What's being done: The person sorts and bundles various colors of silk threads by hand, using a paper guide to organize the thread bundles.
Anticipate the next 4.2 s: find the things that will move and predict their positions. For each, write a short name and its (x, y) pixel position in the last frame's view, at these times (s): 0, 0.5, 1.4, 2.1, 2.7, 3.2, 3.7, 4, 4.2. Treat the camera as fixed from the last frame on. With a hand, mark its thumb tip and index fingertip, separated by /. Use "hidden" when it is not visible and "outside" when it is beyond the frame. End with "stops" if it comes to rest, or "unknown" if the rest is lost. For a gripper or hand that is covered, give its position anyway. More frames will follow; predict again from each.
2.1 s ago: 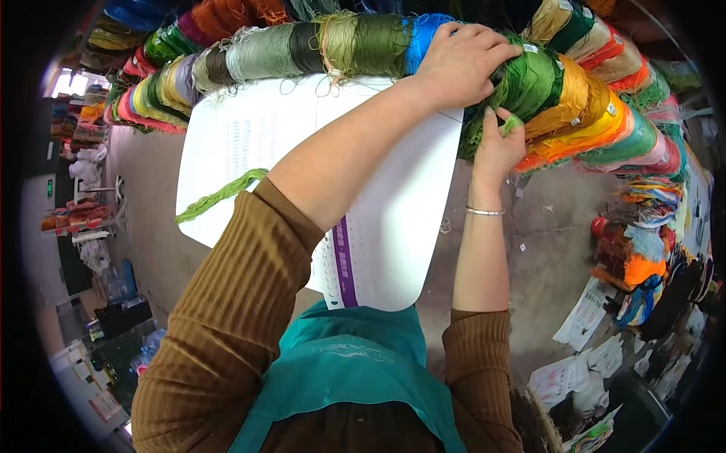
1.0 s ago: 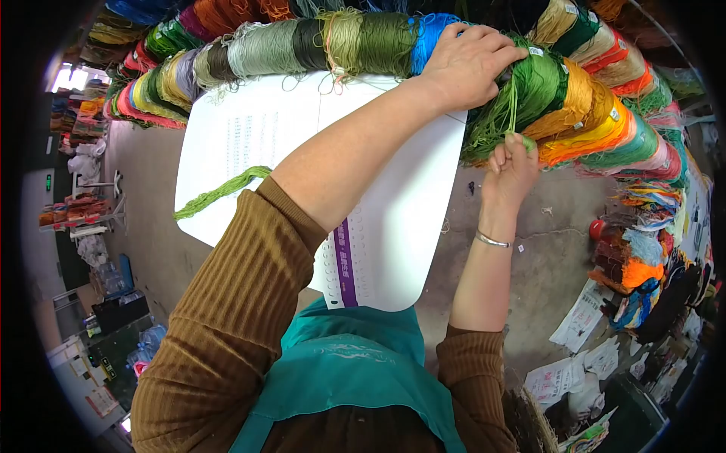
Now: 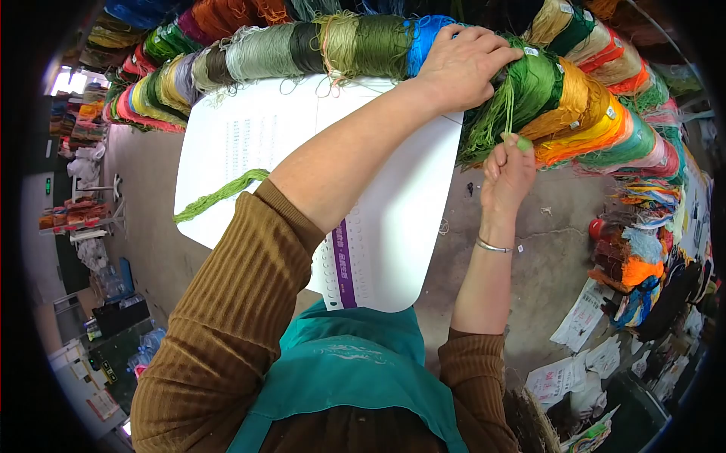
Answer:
bunch of green silk threads: (517, 140) (520, 141) (457, 287) (441, 354) (505, 130) (510, 134) (516, 146) stops
right hand: (510, 139)/(510, 139) (513, 138)/(513, 141) (444, 333)/(445, 332) (470, 313)/(470, 324) (485, 116)/(490, 116) (495, 125)/(499, 126) (504, 142)/(510, 144) (512, 141)/(513, 141) (513, 142)/(511, 140)

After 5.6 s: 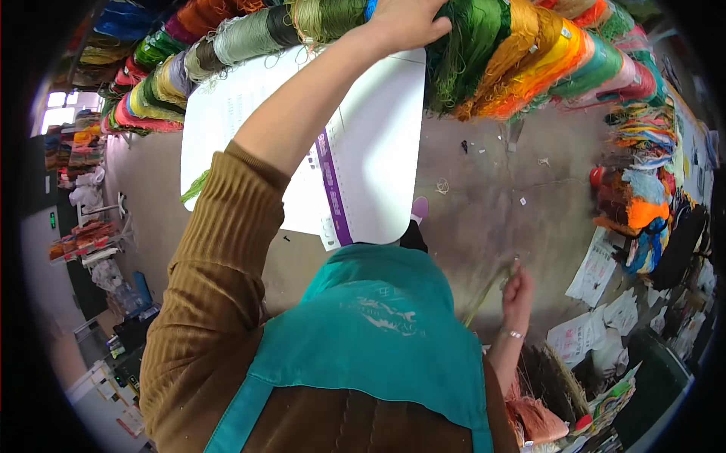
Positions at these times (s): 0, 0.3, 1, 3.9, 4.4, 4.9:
bunch of green silk threads: (490, 285) (545, 209) (522, 178) (126, 342) (190, 352) (170, 336)
left hand: (451, 12)/outside (511, 208)/(524, 211) (563, 87)/(579, 106) (96, 334)/(97, 335) (159, 366)/(154, 361) (132, 331)/(132, 324)
right hand: (521, 270)/(519, 274) (561, 231)/(551, 210) (498, 237)/(493, 234) outside unknown

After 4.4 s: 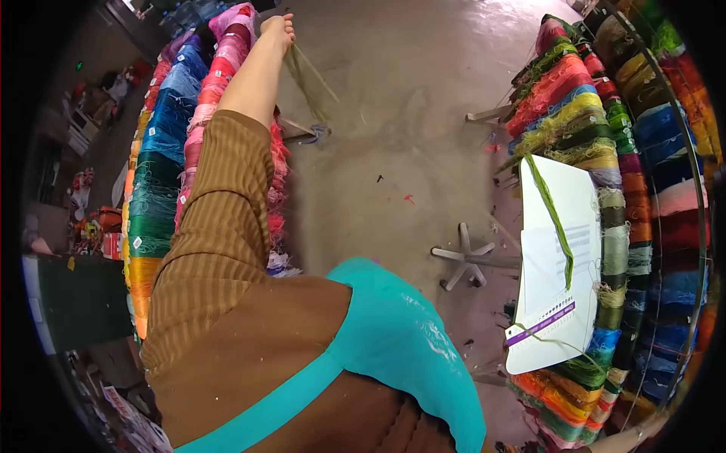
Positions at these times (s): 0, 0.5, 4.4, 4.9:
bunch of green silk threads: (304, 79) (396, 95) hidden hidden
left hand: (283, 18)/(296, 13) (422, 26)/(430, 32) unknown

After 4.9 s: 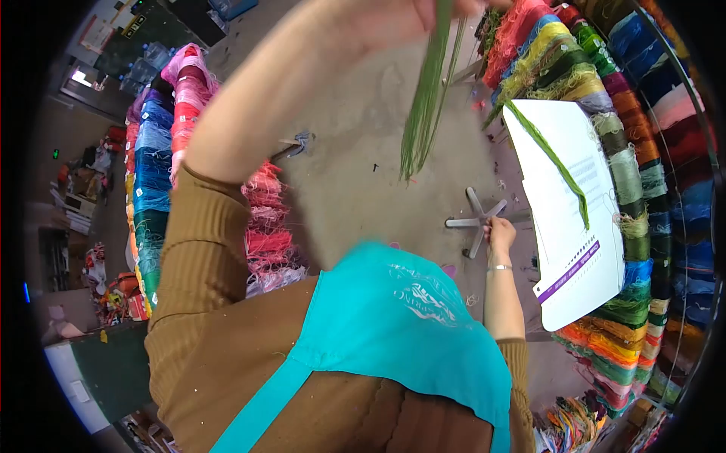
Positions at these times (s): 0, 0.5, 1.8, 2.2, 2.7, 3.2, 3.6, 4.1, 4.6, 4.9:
bunch of green silk threads: hidden (487, 160) (489, 184) (491, 190) (500, 182) (502, 168) (505, 167) (496, 180) (501, 180) (504, 169)

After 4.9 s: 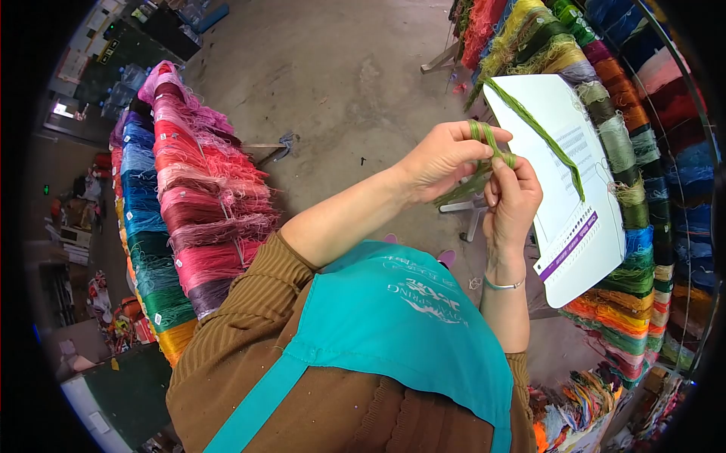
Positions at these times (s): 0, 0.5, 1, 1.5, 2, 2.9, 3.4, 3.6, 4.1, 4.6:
bunch of green silk threads: (488, 147) (483, 144) (484, 158) (486, 158) (481, 168) (490, 158) (492, 160) stops
left hand: (488, 149)/(506, 138) (485, 142)/(506, 136) (487, 136)/(507, 140) (486, 139)/(505, 142) (480, 134)/(502, 141) (483, 141)/(511, 147) (487, 147)/(511, 151) (484, 143)/(507, 147) (483, 141)/(514, 150) (482, 139)/(514, 151)
right hand: (500, 159)/(498, 160) (508, 157)/(496, 155) (490, 154)/(492, 147) (503, 155)/(498, 157) (516, 156)/(512, 156) (497, 159)/(495, 162) (502, 162)/(500, 164) (514, 160)/(512, 156) (492, 161)/(491, 160) (500, 164)/(498, 167)

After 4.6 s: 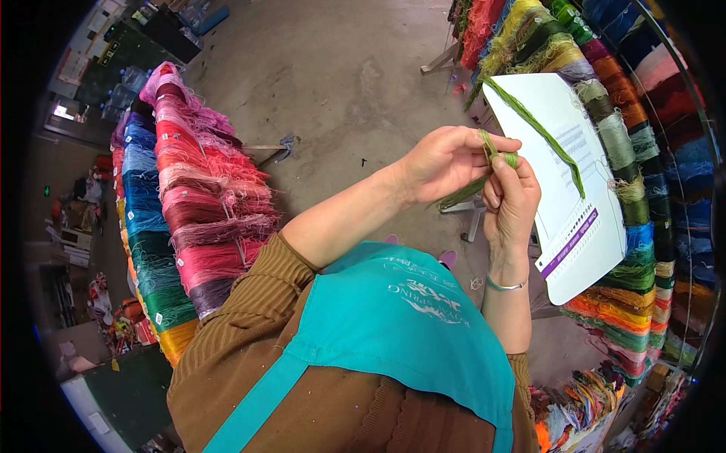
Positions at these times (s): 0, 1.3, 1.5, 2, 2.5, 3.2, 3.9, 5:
bunch of green silk threads: (492, 159) (500, 157) (501, 158) (502, 156) (503, 155) (511, 161) (559, 324) (626, 302)
left hand: (482, 134)/(514, 146) (476, 131)/(514, 143) (487, 138)/(515, 149) (491, 139)/(514, 148) (489, 139)/(514, 147) (501, 145)/(524, 153) (555, 225)/(555, 229) (617, 246)/(613, 248)
right hand: (500, 159)/(498, 162) (502, 159)/(500, 162) (501, 159)/(500, 162) (504, 159)/(503, 158) (506, 158)/(503, 158) (498, 164)/(498, 160) (584, 353)/(587, 349) (630, 288)/(628, 289)

